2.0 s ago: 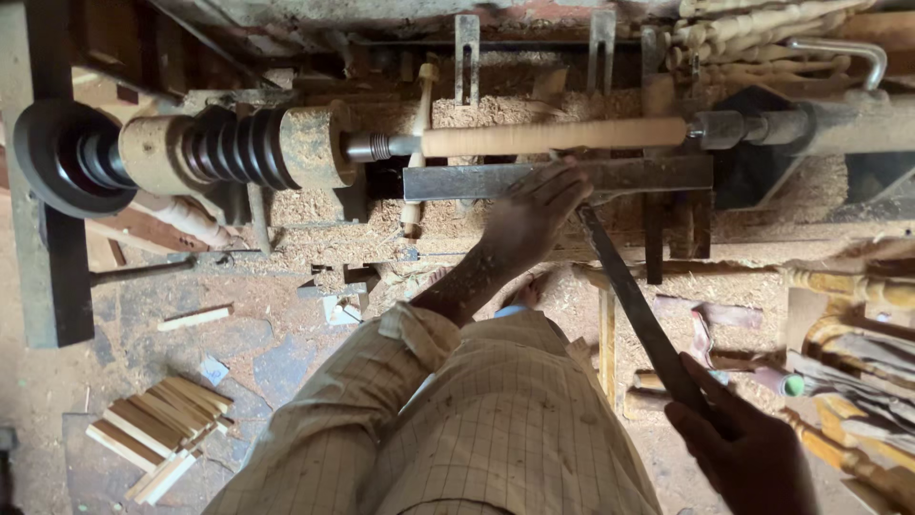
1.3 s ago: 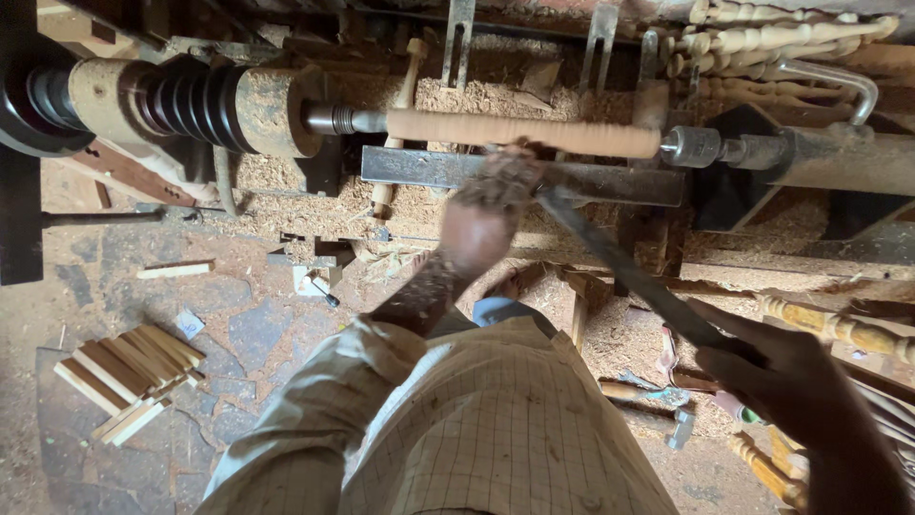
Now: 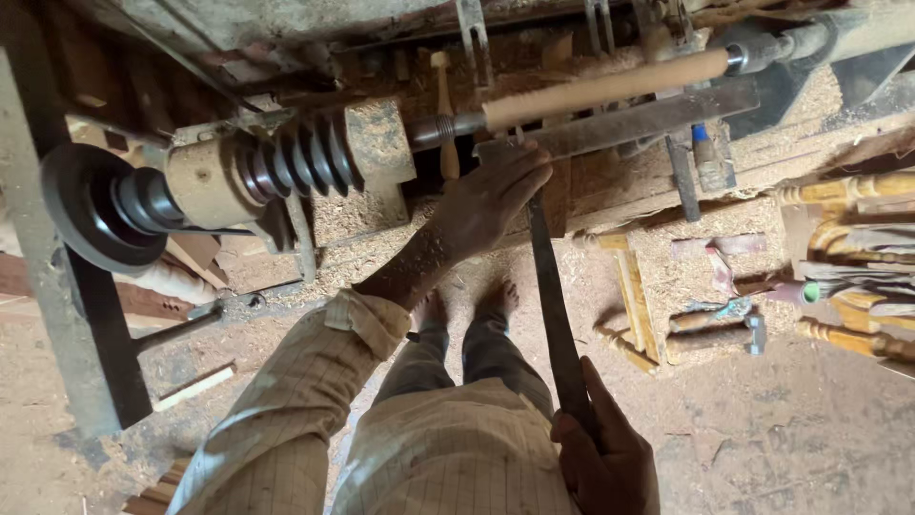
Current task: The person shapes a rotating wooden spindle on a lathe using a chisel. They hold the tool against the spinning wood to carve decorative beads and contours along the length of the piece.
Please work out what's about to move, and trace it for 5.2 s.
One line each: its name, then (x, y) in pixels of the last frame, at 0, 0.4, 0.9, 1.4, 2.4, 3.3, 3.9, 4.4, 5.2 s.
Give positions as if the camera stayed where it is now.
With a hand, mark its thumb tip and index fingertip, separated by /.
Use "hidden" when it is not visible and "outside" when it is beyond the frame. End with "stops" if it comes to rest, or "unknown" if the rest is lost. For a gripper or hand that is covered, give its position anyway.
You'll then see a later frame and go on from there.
long dark metal chisel: (553, 303) (551, 301) (568, 309) (558, 315) (580, 302) (535, 302) (618, 296) (600, 295) (598, 291)
left hand: (527, 187)/(546, 170) (524, 175)/(544, 153) (525, 174)/(548, 153) (520, 176)/(539, 160) (528, 166)/(542, 156) (528, 167)/(550, 152) (572, 173)/(589, 152) (541, 168)/(563, 148) (539, 169)/(561, 147)
right hand: (562, 421)/(586, 371) (543, 409)/(579, 349) (553, 409)/(595, 346) (560, 421)/(592, 362) (604, 418)/(621, 355) (510, 395)/(553, 342) (637, 395)/(655, 342) (620, 389)/(637, 336) (624, 387)/(637, 328)

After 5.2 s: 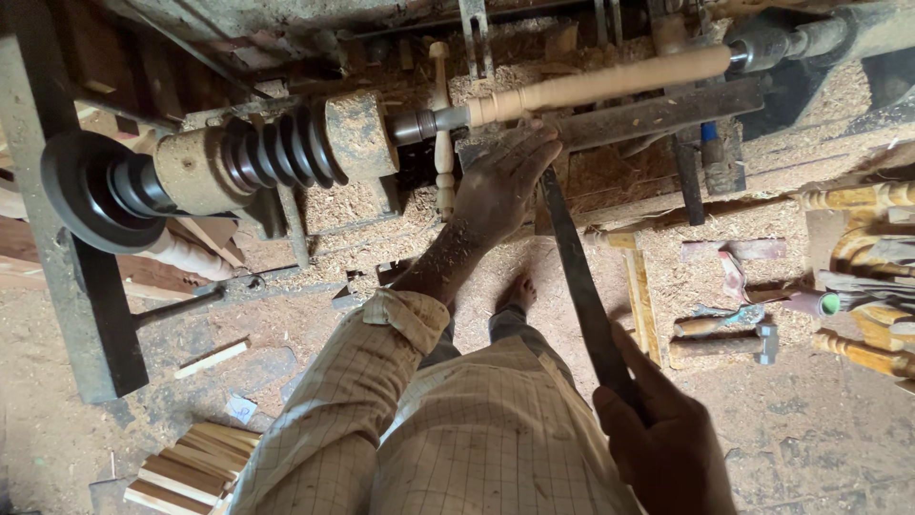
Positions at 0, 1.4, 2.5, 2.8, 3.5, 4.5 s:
long dark metal chisel: (585, 293) (600, 283) (646, 260) (616, 279) (631, 273) (607, 280)
left hand: (536, 165)/(559, 143) (554, 155)/(571, 143) (538, 145)/(563, 129) (556, 159)/(574, 147) (558, 151)/(576, 138) (546, 158)/(574, 142)
right hand: (600, 392)/(621, 333) (622, 391)/(640, 332) (706, 359)/(692, 303) (648, 384)/(662, 331) (678, 381)/(678, 317) (631, 387)/(648, 331)

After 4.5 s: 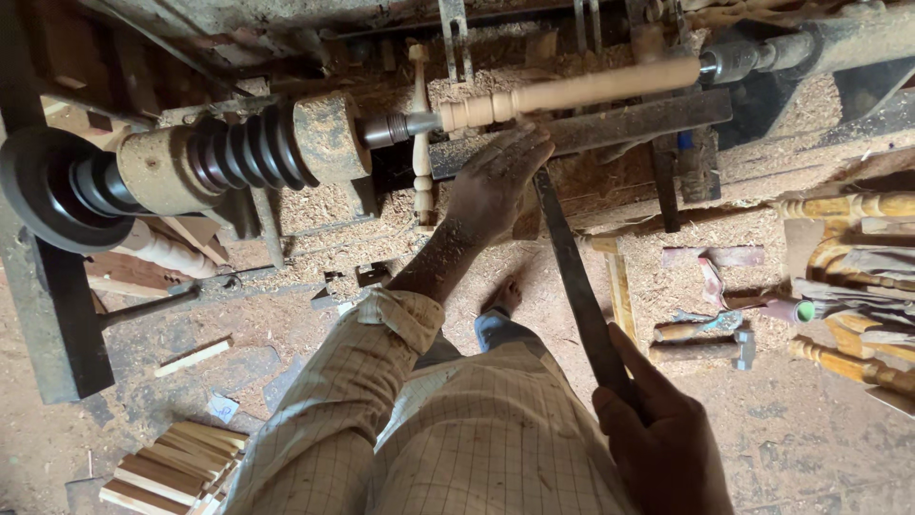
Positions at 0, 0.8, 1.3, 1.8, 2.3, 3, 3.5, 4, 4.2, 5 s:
long dark metal chisel: (580, 286) (612, 273) (608, 260) (587, 274) (617, 255) (615, 251) (609, 257) (654, 251) (658, 228) (650, 226)
left hand: (524, 164)/(551, 149) (515, 153)/(560, 133) (521, 147)/(551, 119) (522, 154)/(556, 135) (526, 154)/(553, 125) (526, 152)/(549, 125) (528, 153)/(546, 119) (571, 157)/(586, 126) (551, 164)/(578, 121) (538, 148)/(551, 123)
right hand: (599, 394)/(619, 338) (660, 373)/(663, 316) (655, 366)/(653, 303) (615, 373)/(628, 313) (672, 355)/(667, 295) (670, 348)/(664, 286) (649, 348)/(645, 290) (712, 333)/(707, 283) (735, 315)/(726, 267) (728, 295)/(710, 253)

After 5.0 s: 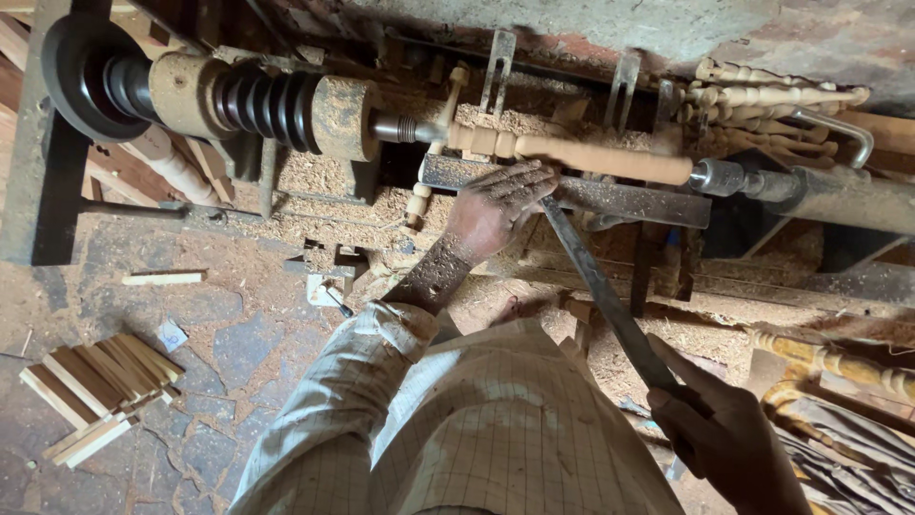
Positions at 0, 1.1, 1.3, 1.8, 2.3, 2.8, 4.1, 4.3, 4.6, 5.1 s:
long dark metal chisel: (610, 305) (631, 386) (648, 385) (704, 363) (699, 388) (663, 389) (596, 351) (592, 348) (587, 341) (583, 339)
finished pale turned wooden spindle: (437, 145) (436, 157) (389, 248) (578, 194) (574, 169) (575, 170) (566, 169) (513, 221) (395, 239) (429, 172)
left hand: (538, 199)/(556, 181) (431, 196)/(408, 201) (371, 291)/(357, 270) (540, 193)/(568, 160) (549, 193)/(567, 158) (551, 198)/(569, 163) (549, 177)/(556, 162) (463, 233)/(475, 215) (364, 277)/(367, 262) (492, 254)/(505, 222)
right hand: (654, 392)/(655, 350) (586, 514)/(599, 488) outside/(599, 507) (668, 489)/(694, 446) outside/(691, 474) outside/(666, 480) (584, 450)/(619, 417) (577, 444)/(611, 412) (574, 441)/(606, 410) (567, 434)/(599, 406)

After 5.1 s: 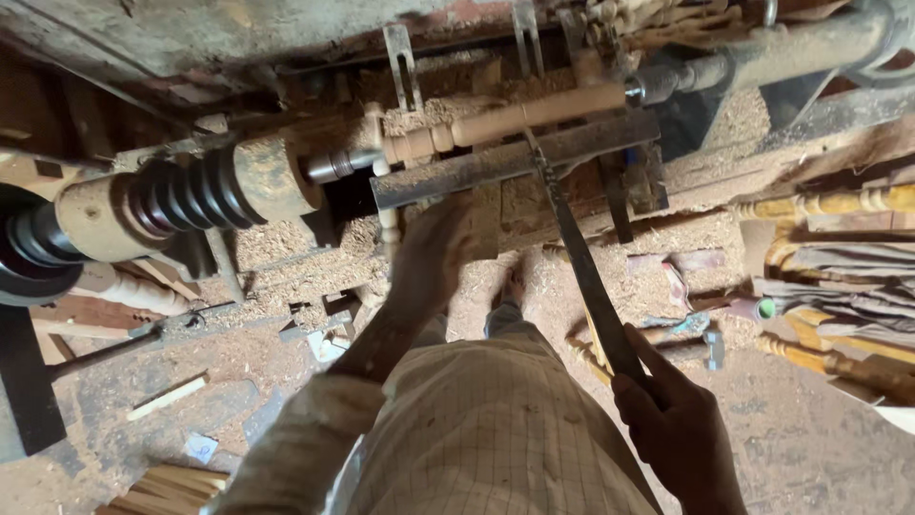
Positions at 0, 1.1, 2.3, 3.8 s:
long dark metal chisel: (592, 282) (566, 299) (608, 292) (554, 303)
left hand: (474, 241)/(474, 206) (537, 192)/(550, 164) (531, 183)/(551, 166) (518, 183)/(543, 165)
right hand: (616, 375)/(632, 336) (578, 387)/(600, 348) (639, 372)/(647, 330) (563, 395)/(587, 349)

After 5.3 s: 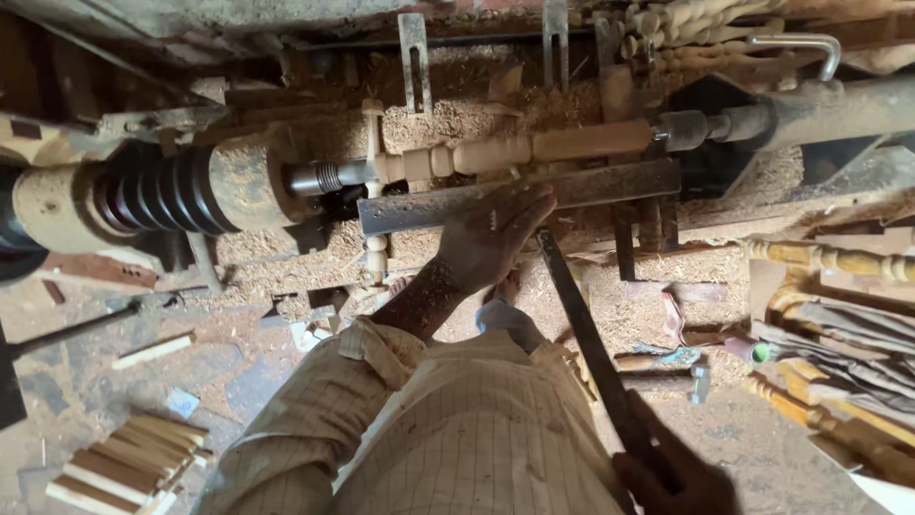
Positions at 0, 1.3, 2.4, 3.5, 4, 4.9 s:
long dark metal chisel: (588, 336) (674, 275) (560, 337) (561, 336) (548, 337) (597, 335)
left hand: (541, 213)/(547, 204) (546, 205)/(551, 190) (557, 214)/(565, 200) (532, 225)/(550, 208) (532, 216)/(559, 204) (551, 210)/(572, 198)
right hand: (618, 457)/(641, 405) (764, 354)/(750, 315) (555, 468)/(599, 418) (571, 458)/(602, 402) (533, 450)/(578, 398) (628, 454)/(647, 393)

